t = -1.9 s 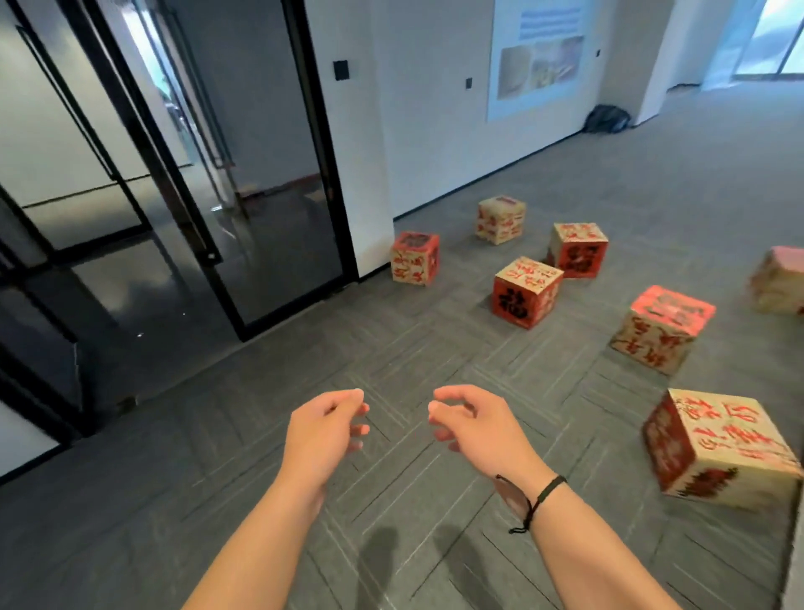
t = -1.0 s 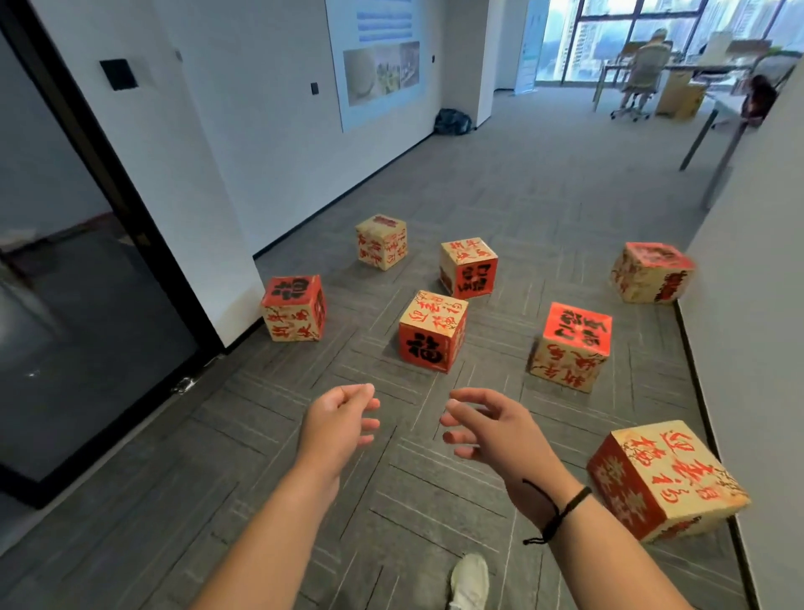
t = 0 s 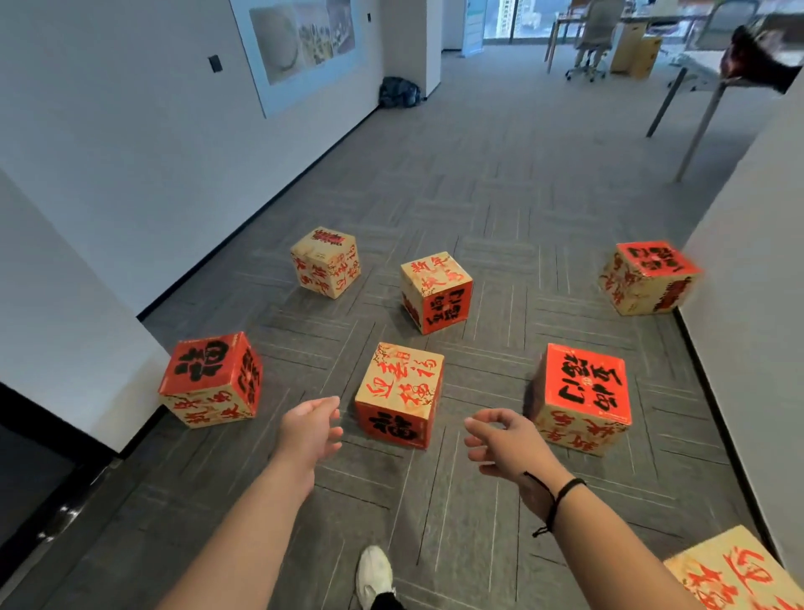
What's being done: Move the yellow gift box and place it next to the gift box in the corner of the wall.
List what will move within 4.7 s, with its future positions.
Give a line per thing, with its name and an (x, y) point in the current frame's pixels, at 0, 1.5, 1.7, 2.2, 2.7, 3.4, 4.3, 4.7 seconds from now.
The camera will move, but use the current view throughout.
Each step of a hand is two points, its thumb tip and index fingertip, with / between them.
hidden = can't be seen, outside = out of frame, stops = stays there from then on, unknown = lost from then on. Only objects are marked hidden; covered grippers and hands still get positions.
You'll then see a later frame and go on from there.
yellow gift box with red calligraphy: (401, 394) (401, 394) (405, 390) (409, 386) (421, 310) (507, 131) outside hidden
left hand: (335, 401)/(337, 403) (357, 335)/(363, 347) (358, 354)/(358, 371) (364, 357)/(371, 369) (376, 269)/(381, 276) (472, 66)/(471, 70) outside unknown
right hand: (466, 423)/(472, 422) (431, 333)/(441, 335) (429, 344)/(438, 346) (431, 341)/(437, 348) (450, 273)/(461, 285) (541, 144)/(541, 165) unknown

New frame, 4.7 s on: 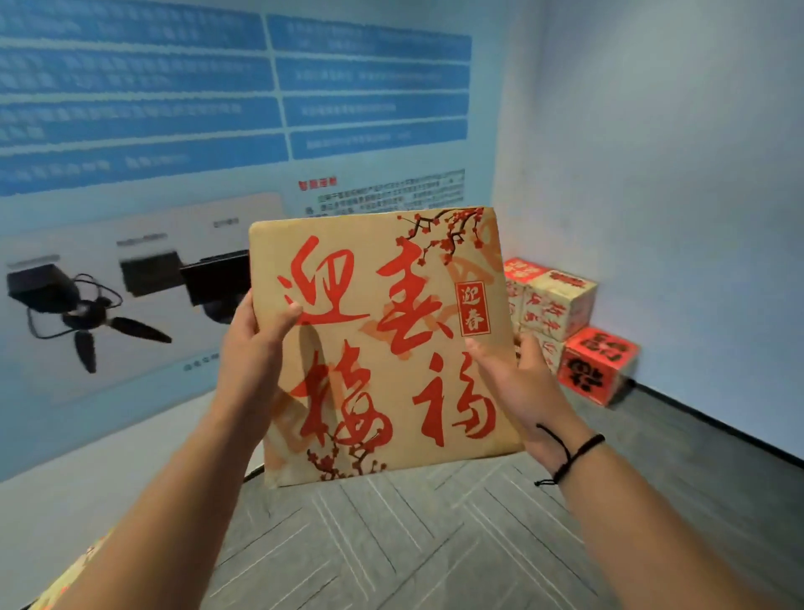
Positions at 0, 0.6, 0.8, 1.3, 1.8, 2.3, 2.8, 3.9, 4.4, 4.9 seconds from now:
yellow gift box with red calligraphy: (383, 343) (589, 278) (603, 280) (629, 260) (638, 254) (642, 238) (649, 252) (624, 302) stops
left hand: (299, 299)/(293, 287) (538, 228)/(535, 229) (560, 232)/(556, 231) (603, 223)/(590, 225) (614, 225)/(598, 229) (622, 210)/(611, 217) (633, 230)/(632, 236) (611, 284)/(602, 283) (611, 287)/(603, 292) (611, 283)/(609, 284)
right hand: (468, 338)/(490, 332) (645, 271)/(656, 273) (656, 271)/(664, 271) (672, 250)/(675, 256) (667, 243)/(670, 248) (666, 225)/(665, 232) (673, 245)/(672, 250) (642, 305)/(643, 312) stops

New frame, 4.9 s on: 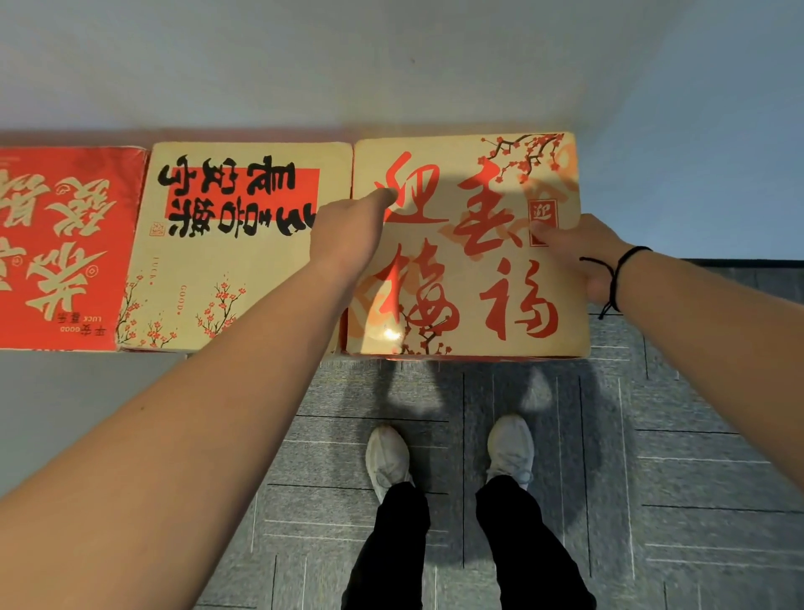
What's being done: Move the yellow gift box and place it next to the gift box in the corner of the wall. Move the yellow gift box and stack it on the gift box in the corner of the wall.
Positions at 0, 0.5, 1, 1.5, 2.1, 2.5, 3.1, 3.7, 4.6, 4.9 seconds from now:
left hand: (391, 188)/(388, 205) (405, 230)/(381, 243) (401, 267)/(354, 213) (394, 264)/(352, 213) (410, 265)/(370, 216) outside unknown
right hand: (525, 219)/(524, 229) (521, 222)/(522, 233) (530, 231)/(560, 231) (511, 240)/(565, 204) (536, 303)/(545, 256) outside unknown

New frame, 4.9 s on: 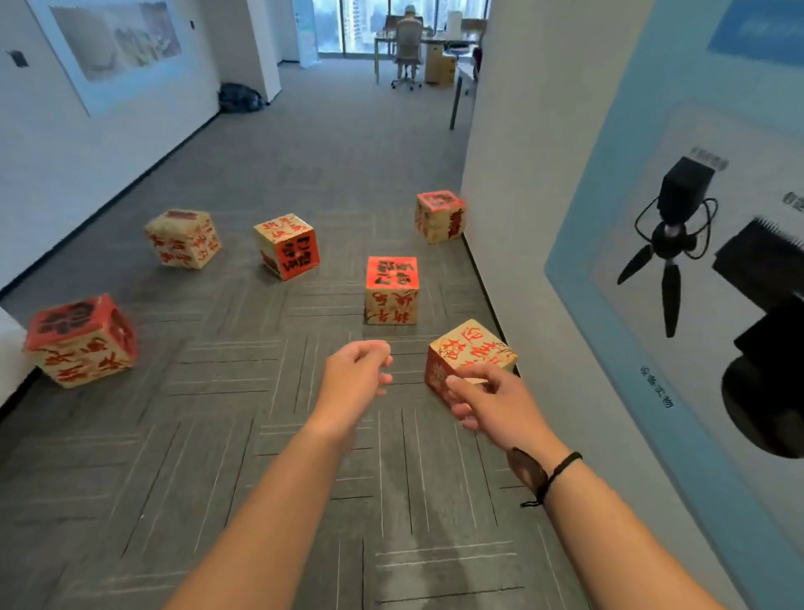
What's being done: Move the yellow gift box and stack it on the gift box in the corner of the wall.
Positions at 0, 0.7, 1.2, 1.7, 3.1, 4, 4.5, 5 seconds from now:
yellow gift box with red calligraphy: (470, 358) (470, 358) (470, 358) (470, 358) (466, 349) (481, 239) (506, 164) (537, 183)
left hand: (383, 346)/(392, 346) (457, 250)/(461, 253) (475, 252)/(478, 256) (469, 273)/(470, 274) (450, 324)/(445, 337) (461, 213)/(461, 217) (481, 133)/(475, 134) (515, 138)/(516, 142)
right hand: (446, 379)/(451, 374) (498, 253)/(498, 256) (501, 248)/(502, 252) (498, 274)/(501, 281) (486, 336)/(491, 344) (507, 229)/(514, 239) (534, 155)/(537, 158) (556, 173)/(571, 174)

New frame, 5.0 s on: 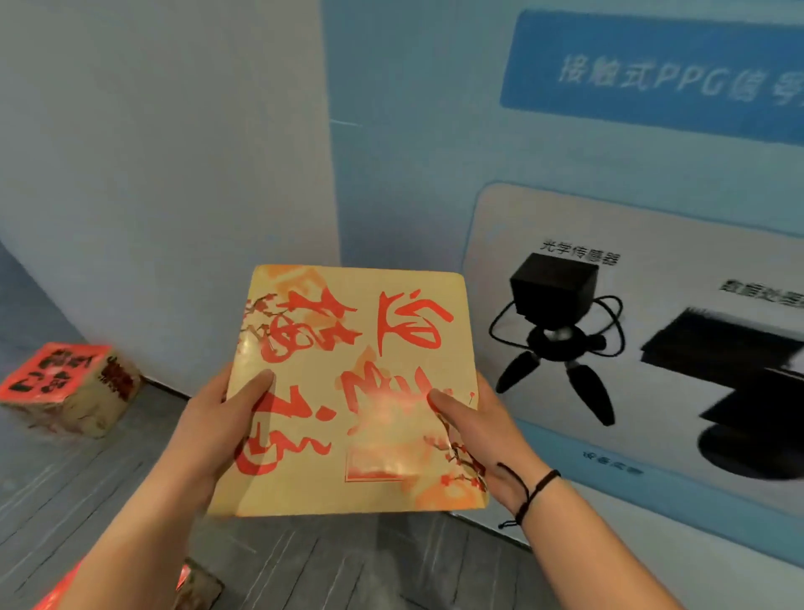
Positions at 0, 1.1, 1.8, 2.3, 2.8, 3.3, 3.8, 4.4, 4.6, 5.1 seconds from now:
yellow gift box with red calligraphy: (354, 390) hidden hidden hidden hidden hidden hidden hidden outside outside

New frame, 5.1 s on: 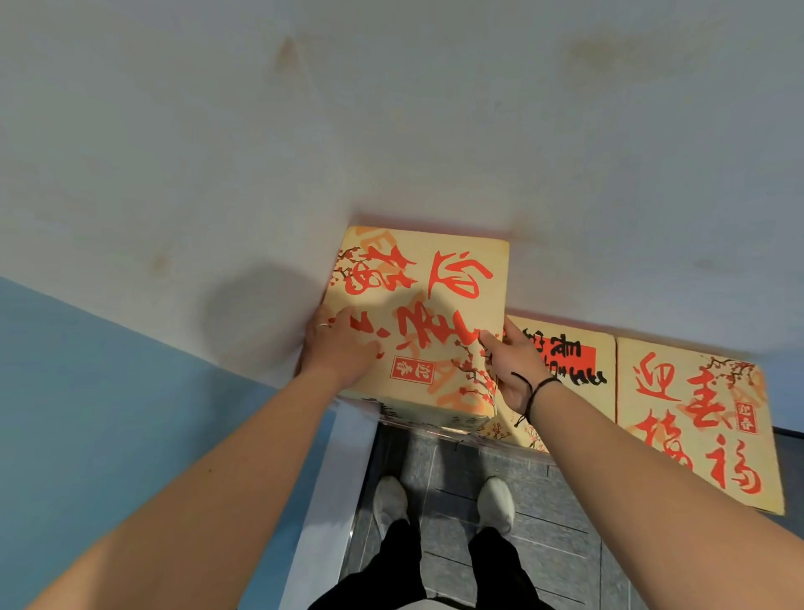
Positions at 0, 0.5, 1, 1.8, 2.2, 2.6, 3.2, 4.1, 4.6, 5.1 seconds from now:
left hand: (372, 339)/(354, 313) (375, 294)/(361, 285) (370, 285)/(361, 294) (387, 302)/(371, 299) (378, 279)/(370, 287) (372, 280)/(369, 293) (376, 308)/(363, 312) (370, 312)/(354, 313) (373, 311)/(359, 314) (379, 330)/(365, 321)

